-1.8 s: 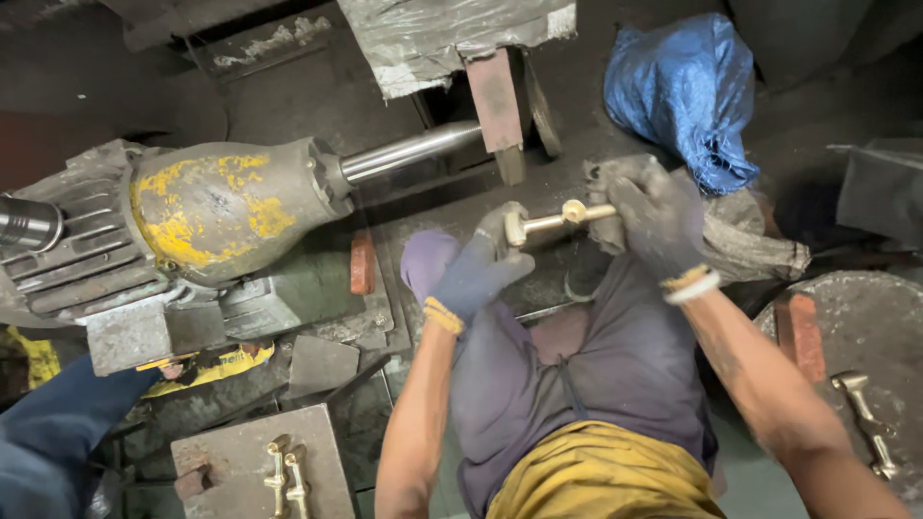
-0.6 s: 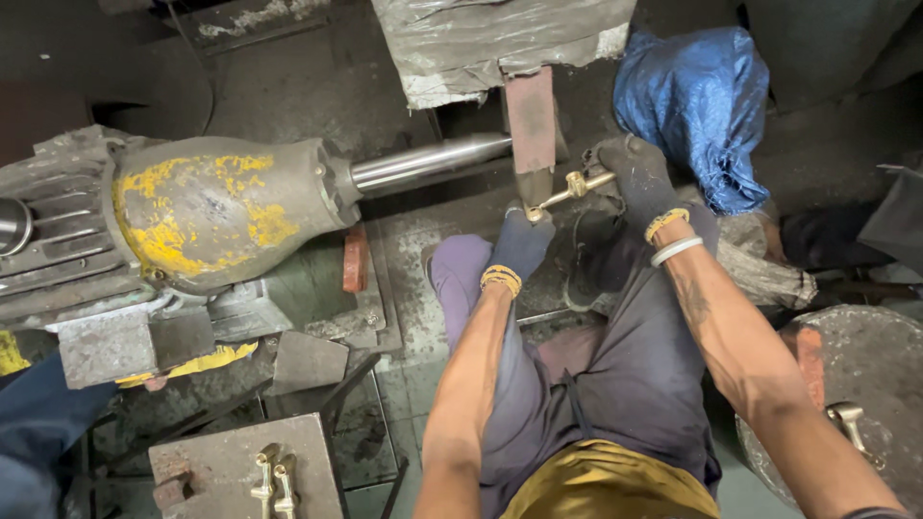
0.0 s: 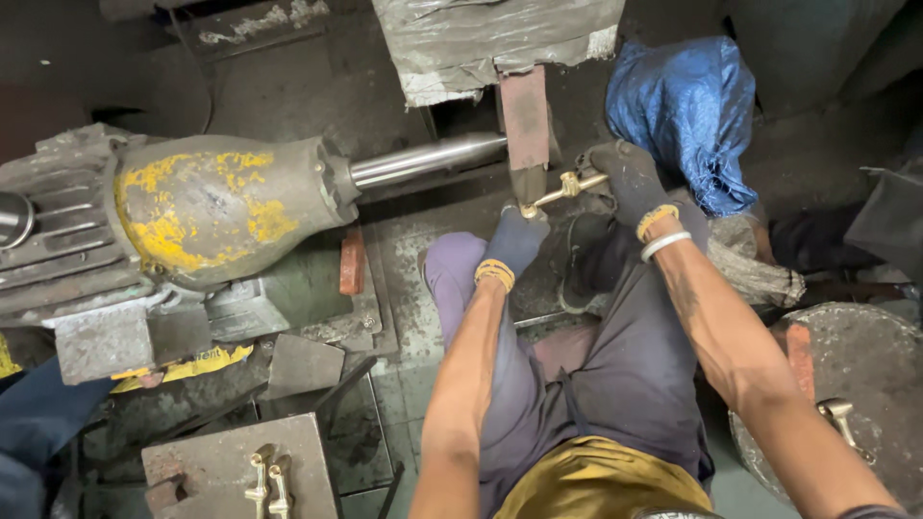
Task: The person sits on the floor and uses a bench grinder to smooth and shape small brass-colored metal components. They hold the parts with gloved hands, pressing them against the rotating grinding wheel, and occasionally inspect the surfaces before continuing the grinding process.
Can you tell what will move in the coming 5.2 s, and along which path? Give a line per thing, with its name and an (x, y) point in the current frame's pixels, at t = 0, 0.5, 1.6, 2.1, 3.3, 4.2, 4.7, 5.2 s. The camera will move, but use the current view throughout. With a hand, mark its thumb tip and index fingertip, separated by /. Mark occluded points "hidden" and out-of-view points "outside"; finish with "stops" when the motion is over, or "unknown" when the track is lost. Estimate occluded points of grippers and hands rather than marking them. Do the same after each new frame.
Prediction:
brass faucet-body fitting: (568, 189) (615, 301) (563, 207) (565, 195) (566, 193) (586, 309) (614, 330) (580, 299)
left hand: (545, 218)/(530, 217) (548, 322)/(549, 269) (520, 233)/(514, 211) (535, 230)/(521, 216) (541, 232)/(531, 230) (576, 310)/(589, 284) (600, 305)/(598, 279) (611, 276)/(610, 252)
right hand: (599, 157)/(593, 159) (679, 285)/(672, 279) (604, 175)/(596, 172) (593, 165)/(586, 165) (586, 198)/(581, 173) (632, 372)/(628, 348) (643, 309)/(624, 298) (614, 335)/(604, 321)

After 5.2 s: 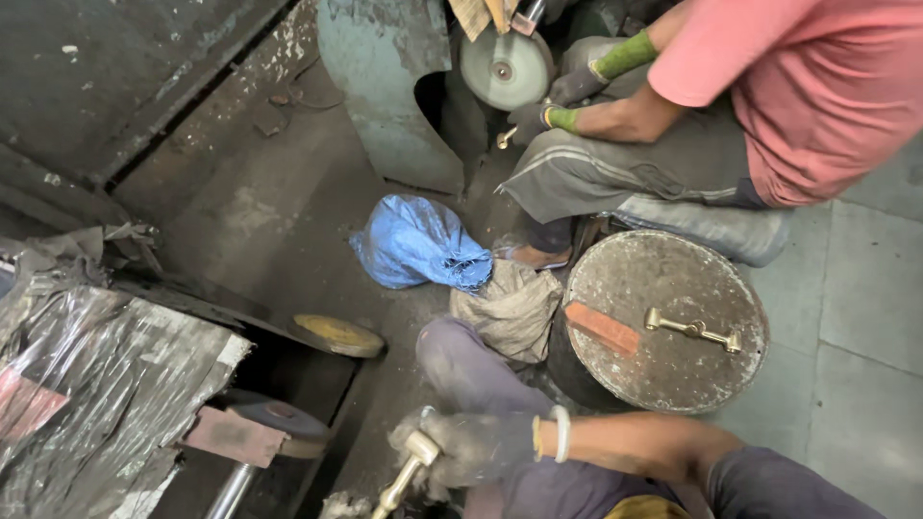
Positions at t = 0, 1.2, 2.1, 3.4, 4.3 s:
brass faucet-body fitting: (398, 486) (314, 472) (323, 468) (324, 472) outside
left hand: (389, 455)/(374, 439) (276, 511)/(278, 496) (282, 491)/(292, 483) (294, 486)/(298, 482) outside
right hand: (457, 466)/(448, 457) (336, 442)/(344, 426) (339, 446)/(351, 435) (333, 456)/(347, 445) (406, 501)/(380, 474)

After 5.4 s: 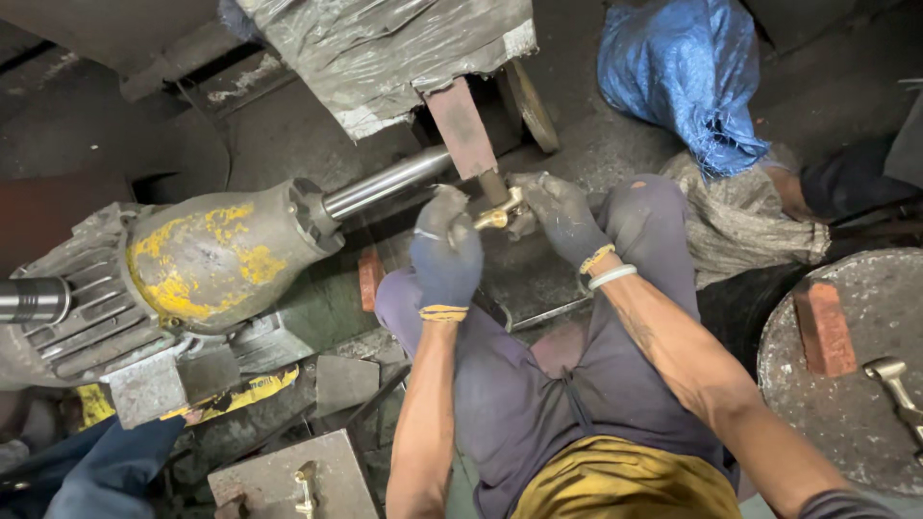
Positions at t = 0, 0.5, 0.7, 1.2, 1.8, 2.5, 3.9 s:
brass faucet-body fitting: (492, 218) (484, 216) (481, 214) (466, 223) (461, 223) (472, 244) (571, 346)
left hand: (461, 221)/(458, 202) (438, 208)/(446, 207) (437, 210)/(448, 207) (422, 214)/(435, 215) (421, 212)/(429, 216) (425, 230)/(432, 228) (563, 417)/(553, 393)
right hand: (528, 191)/(513, 186) (544, 188)/(531, 206) (542, 190)/(529, 209) (524, 231)/(517, 225) (518, 205)/(513, 217) (538, 257)/(528, 227) (623, 298)/(609, 280)

